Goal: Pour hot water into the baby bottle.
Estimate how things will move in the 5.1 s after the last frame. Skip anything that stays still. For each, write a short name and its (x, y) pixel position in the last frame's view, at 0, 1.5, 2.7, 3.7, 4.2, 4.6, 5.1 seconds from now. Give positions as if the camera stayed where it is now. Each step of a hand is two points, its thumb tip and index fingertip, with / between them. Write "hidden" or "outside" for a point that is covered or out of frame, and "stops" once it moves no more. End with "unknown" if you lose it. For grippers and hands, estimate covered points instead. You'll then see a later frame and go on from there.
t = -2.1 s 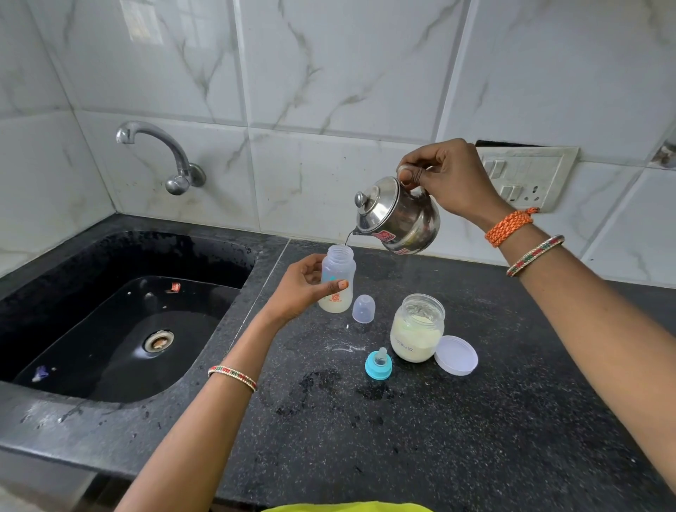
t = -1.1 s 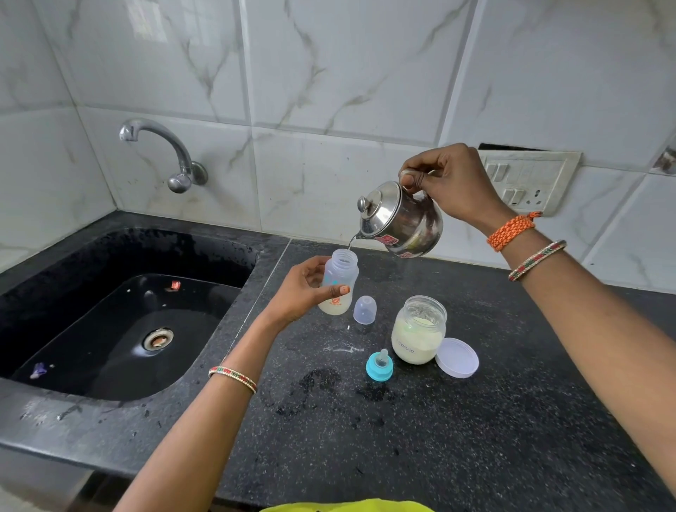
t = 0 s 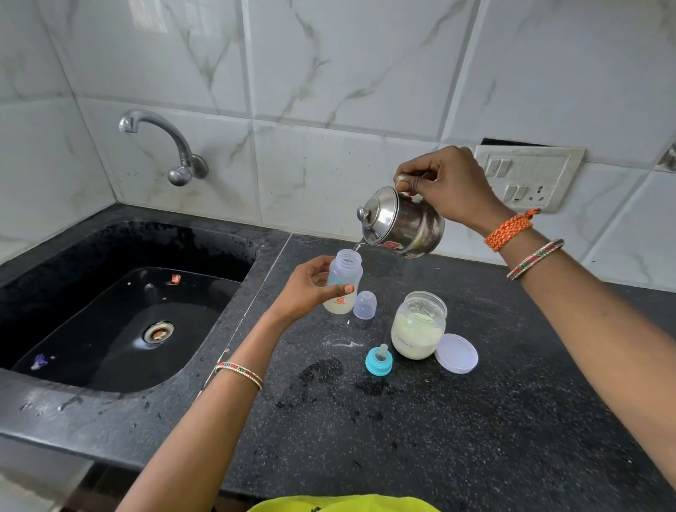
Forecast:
small steel kettle: (405, 224) (404, 230) (404, 227) (404, 226) (397, 217) (403, 211) (386, 204)
baby bottle: (342, 283) (347, 289) (342, 287) (349, 283) (343, 265) (340, 267) (319, 266)
left hand: (351, 289)/(344, 263) (356, 295)/(349, 269) (352, 294)/(342, 267) (354, 286)/(352, 264) (345, 266)/(346, 245) (342, 264)/(347, 243) (319, 262)/(357, 244)
right hand: (397, 179)/(393, 175) (395, 184)/(390, 180) (397, 180)/(391, 175) (400, 179)/(396, 179) (409, 168)/(407, 166) (399, 165)/(398, 161) (399, 146)/(398, 148)

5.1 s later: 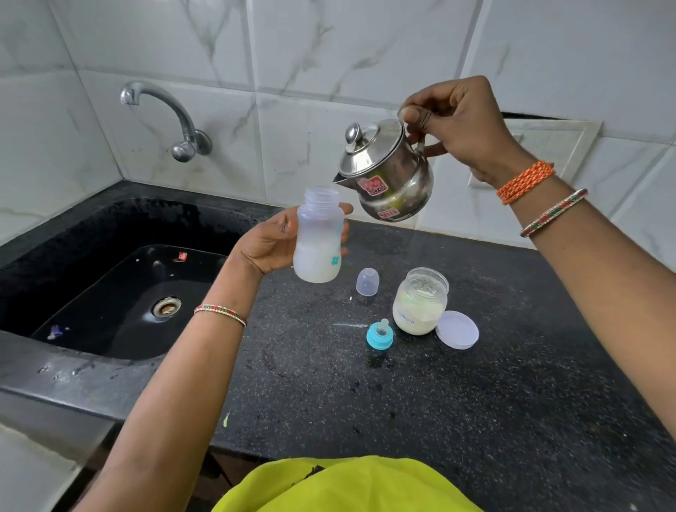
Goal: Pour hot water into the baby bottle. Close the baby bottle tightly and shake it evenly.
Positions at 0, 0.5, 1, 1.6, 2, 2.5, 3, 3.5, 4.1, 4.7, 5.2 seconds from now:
small steel kettle: (388, 174) (391, 172) (396, 177) (393, 184) (389, 185) (390, 192) (386, 205) (393, 237) (395, 231) (387, 222) (388, 222)
baby bottle: (319, 238) (332, 240) (337, 249) (342, 253) (338, 259) (343, 265) (348, 270) (343, 282) (338, 301) stops
left hand: (319, 233)/(358, 216) (330, 229)/(353, 217) (335, 237)/(357, 223) (344, 243)/(364, 230) (339, 250)/(359, 235) (344, 258)/(362, 246) (352, 264)/(367, 250) (345, 291)/(350, 262) (333, 288)/(340, 264) (370, 219)/(376, 212) (366, 228)/(362, 212)
right hand: (402, 113)/(400, 115) (387, 116)/(384, 114) (379, 128)/(372, 125) (376, 145)/(367, 145) (372, 148)/(362, 148) (379, 157)/(360, 160) (377, 172)/(360, 175) (393, 201)/(390, 198) (420, 212)/(416, 207) (407, 216)/(406, 207) (415, 212)/(418, 207)

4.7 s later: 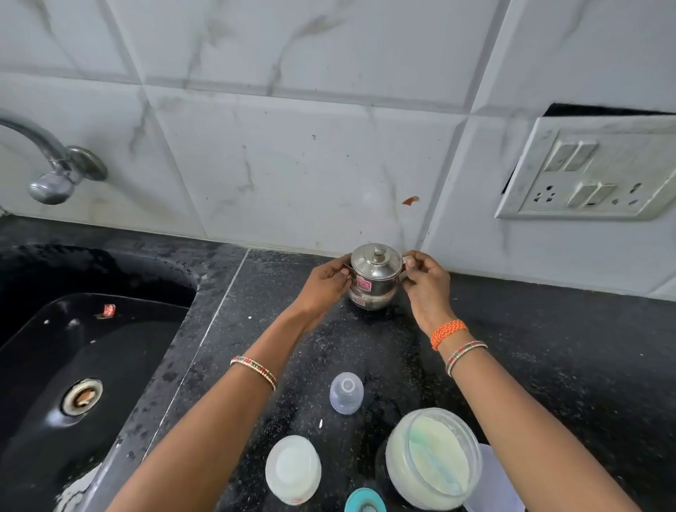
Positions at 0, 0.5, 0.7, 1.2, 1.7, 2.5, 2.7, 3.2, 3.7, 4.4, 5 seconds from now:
baby bottle: (293, 470) (293, 470) (293, 470) (295, 473) (299, 476) (301, 484) (302, 485) (298, 490) outside (313, 495) (301, 511)
teal nipple ring: (365, 501) (365, 501) (365, 501) (354, 511) (314, 473) (291, 482) (290, 488) (286, 461) (313, 498) (320, 448) (299, 468)
clear bottle cap: (346, 393) (346, 393) (346, 393) (346, 393) hidden hidden hidden hidden hidden (312, 437) (292, 481)
left hand: (348, 274)/(358, 259) (342, 295)/(336, 263) (311, 349)/(307, 289) (303, 500)/(304, 441) outside/(296, 456) outside/(296, 458) outside/(294, 457) outside/(297, 470) outside/(306, 483) outside/(305, 461) outside/(310, 481)
right hand: (404, 266)/(403, 256) (416, 265)/(420, 253) (433, 325)/(418, 319) outside/(351, 498) outside/(295, 472) outside/(256, 493) (245, 504)/(276, 413) (254, 489)/(297, 451) (272, 482)/(293, 458) (297, 489)/(304, 425) outside/(286, 474)

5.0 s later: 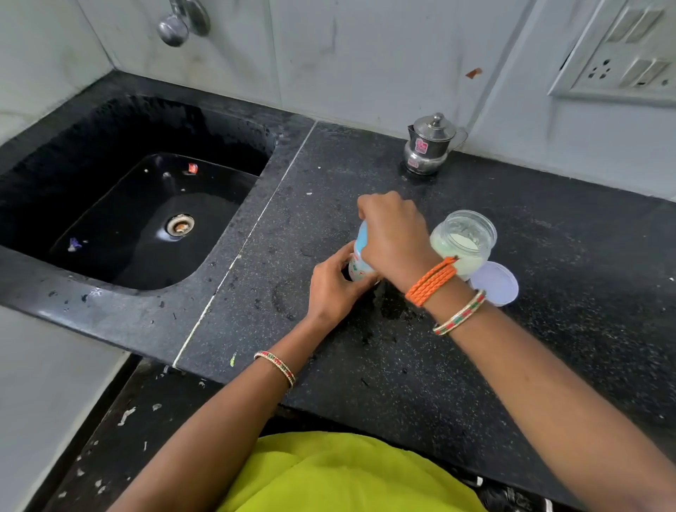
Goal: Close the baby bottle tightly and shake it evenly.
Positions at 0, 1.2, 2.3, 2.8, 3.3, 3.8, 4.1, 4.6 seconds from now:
baby bottle: (360, 267) (482, 88) (468, 89) (588, 45) (573, 51) (467, 99) (534, 45) (499, 22)
teal nipple ring: (360, 246) (559, 71) (528, 27) outside (667, 57) (533, 83) (605, 53) outside
clear bottle cap: (363, 231) (604, 64) outside outside outside (569, 77) (640, 57) outside
left hand: (379, 274)/(369, 249) (351, 169)/(356, 162) (430, 99)/(444, 98) (396, 118)/(402, 105) (387, 130)/(397, 123) (360, 123)/(372, 115) (357, 127)/(369, 119) (361, 125)/(376, 121)
right hand: (371, 234)/(365, 212) (516, 60)/(636, 36) (453, 48)/outside outside (623, 2)/outside (483, 66)/(521, 80) (557, 10)/(571, 37) outside

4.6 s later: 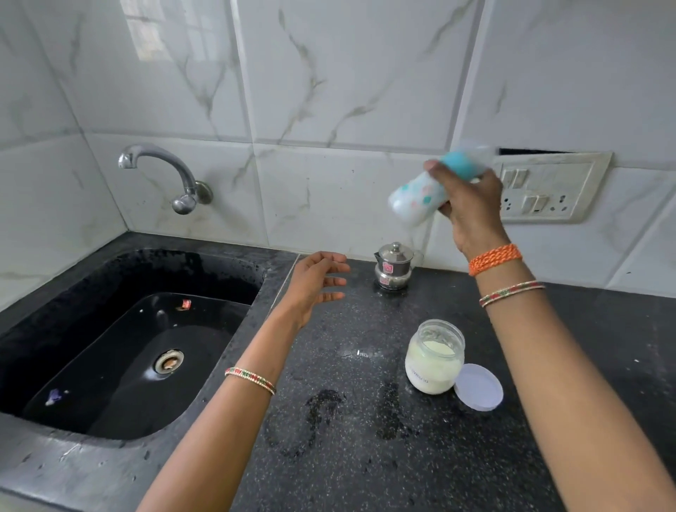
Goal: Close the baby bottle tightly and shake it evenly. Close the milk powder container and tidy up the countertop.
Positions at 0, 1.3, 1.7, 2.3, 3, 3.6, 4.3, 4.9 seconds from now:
baby bottle: (418, 196) (393, 283) (384, 287) (360, 306) (364, 345) stops
teal nipple ring: (461, 166) (387, 246) (393, 251) (377, 273) (365, 324) stops
clear bottle cap: (483, 157) (385, 234) (398, 237) (384, 261) (366, 310) stops
clear milk powder jar: (434, 358) (434, 358) (434, 358) (434, 358) (434, 358) (434, 358) (442, 370) (440, 367)
lavender jar lid: (478, 387) (478, 387) (478, 387) (478, 387) (478, 387) (484, 378) (441, 340) (447, 344)
left hand: (335, 264)/(346, 260) (333, 288)/(344, 287) (313, 291)/(324, 288) (316, 296)/(324, 295) (360, 347)/(368, 348) (433, 378)/(407, 322) (450, 376)/(429, 329) (451, 378)/(425, 327)
right hand: (419, 171)/(440, 168) (364, 259)/(383, 248) (368, 260)/(385, 247) (354, 277)/(367, 273) (430, 284)/(430, 274) (472, 392)/(488, 322) (427, 362)/(427, 307) (440, 359)/(418, 323)

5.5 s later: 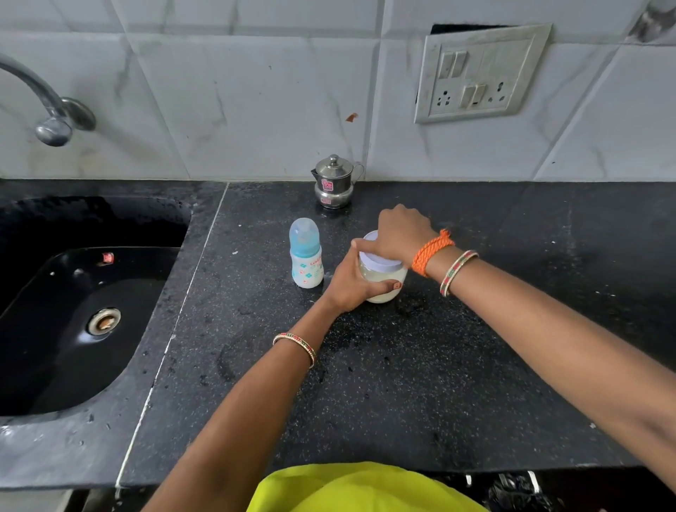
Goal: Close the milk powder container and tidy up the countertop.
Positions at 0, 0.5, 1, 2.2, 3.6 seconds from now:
baby bottle: (307, 269) (307, 269) (307, 269) (307, 269) (362, 222)
teal nipple ring: (305, 246) (305, 246) (305, 246) (305, 246) (364, 202)
clear bottle cap: (304, 231) (304, 231) (304, 231) (304, 231) (364, 188)
clear milk powder jar: (382, 277) (386, 279) (381, 288) (390, 178) (391, 180)
lavender jar lid: (380, 252) (386, 257) (379, 262) (390, 158) (393, 158)
left hand: (393, 286)/(371, 244) (397, 289)/(375, 242) (394, 297)/(380, 254) (319, 172)/(330, 162) (315, 249)/(323, 240)
right hand: (352, 244)/(387, 236) (370, 248)/(370, 238) (359, 275)/(363, 244) (393, 178)/(376, 157) (357, 228)/(365, 208)

